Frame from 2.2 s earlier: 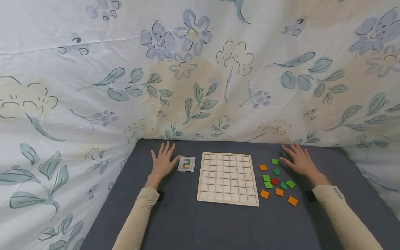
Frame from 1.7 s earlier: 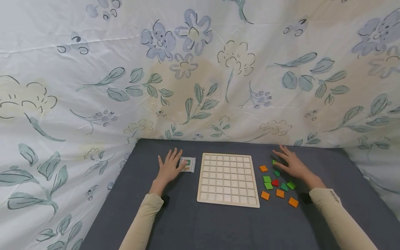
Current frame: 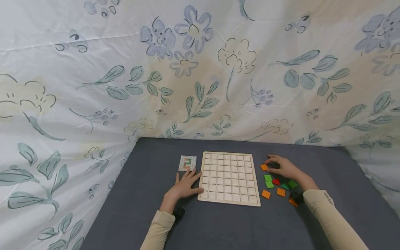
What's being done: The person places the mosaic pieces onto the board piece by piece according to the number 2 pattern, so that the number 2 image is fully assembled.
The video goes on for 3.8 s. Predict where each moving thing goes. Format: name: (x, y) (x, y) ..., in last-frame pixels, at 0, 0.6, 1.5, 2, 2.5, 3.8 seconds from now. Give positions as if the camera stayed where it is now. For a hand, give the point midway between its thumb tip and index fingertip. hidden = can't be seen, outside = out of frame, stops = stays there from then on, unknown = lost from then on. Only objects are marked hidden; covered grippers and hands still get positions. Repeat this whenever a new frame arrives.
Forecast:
orange square tile: (264, 167) (263, 166) (257, 162) (249, 161) (239, 161) (225, 161)
right hand: (268, 169) (266, 168) (261, 164) (252, 162) (243, 162) (227, 163)

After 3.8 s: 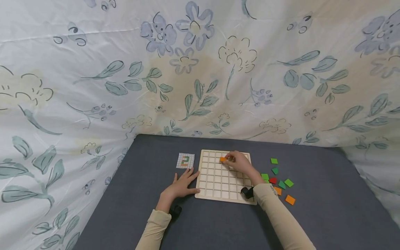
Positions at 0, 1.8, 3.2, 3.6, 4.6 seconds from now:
right hand: (225, 161) (222, 160) (245, 158) (257, 157) (273, 160)

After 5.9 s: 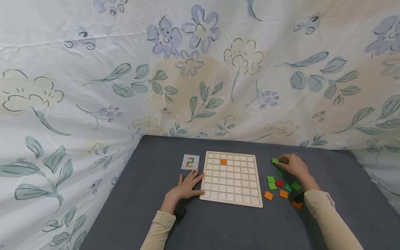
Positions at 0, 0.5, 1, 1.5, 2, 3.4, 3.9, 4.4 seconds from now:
light green square tile: (275, 161) (266, 159) (259, 159) (252, 160) (246, 161) (230, 162) stops
right hand: (279, 162) (270, 161) (263, 160) (256, 161) (249, 162) (233, 163) (233, 163) (236, 163)

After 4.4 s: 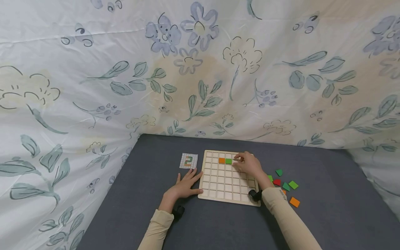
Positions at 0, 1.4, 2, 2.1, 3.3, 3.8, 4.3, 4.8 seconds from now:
dark green trapezoid tile: (279, 172) (279, 172) (279, 172) (279, 172) (279, 172) (279, 172) (277, 169) (269, 166)
right hand: (235, 162) (257, 161) (267, 161) (270, 162) (282, 172) (282, 174) (280, 171) (272, 168)

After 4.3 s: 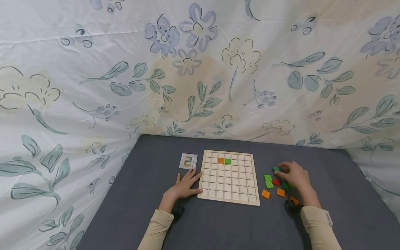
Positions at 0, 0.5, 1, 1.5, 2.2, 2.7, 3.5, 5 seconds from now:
dark green trapezoid tile: (276, 169) (268, 166) (255, 165) (244, 162) (235, 161) stops
right hand: (279, 171) (271, 168) (257, 165) (246, 163) (236, 162) (235, 162) (239, 160) (263, 172)

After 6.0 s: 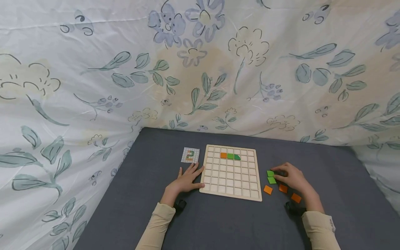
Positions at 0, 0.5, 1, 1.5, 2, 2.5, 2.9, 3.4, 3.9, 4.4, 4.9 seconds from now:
light green square tile: (271, 174) (270, 172) (268, 171) (268, 170) (268, 170) (268, 170) (267, 170) (262, 166) (253, 165) (245, 164) (241, 164)
right hand: (275, 174) (275, 174) (273, 173) (273, 172) (273, 172) (272, 173) (272, 172) (267, 168) (256, 166) (248, 165) (244, 165)

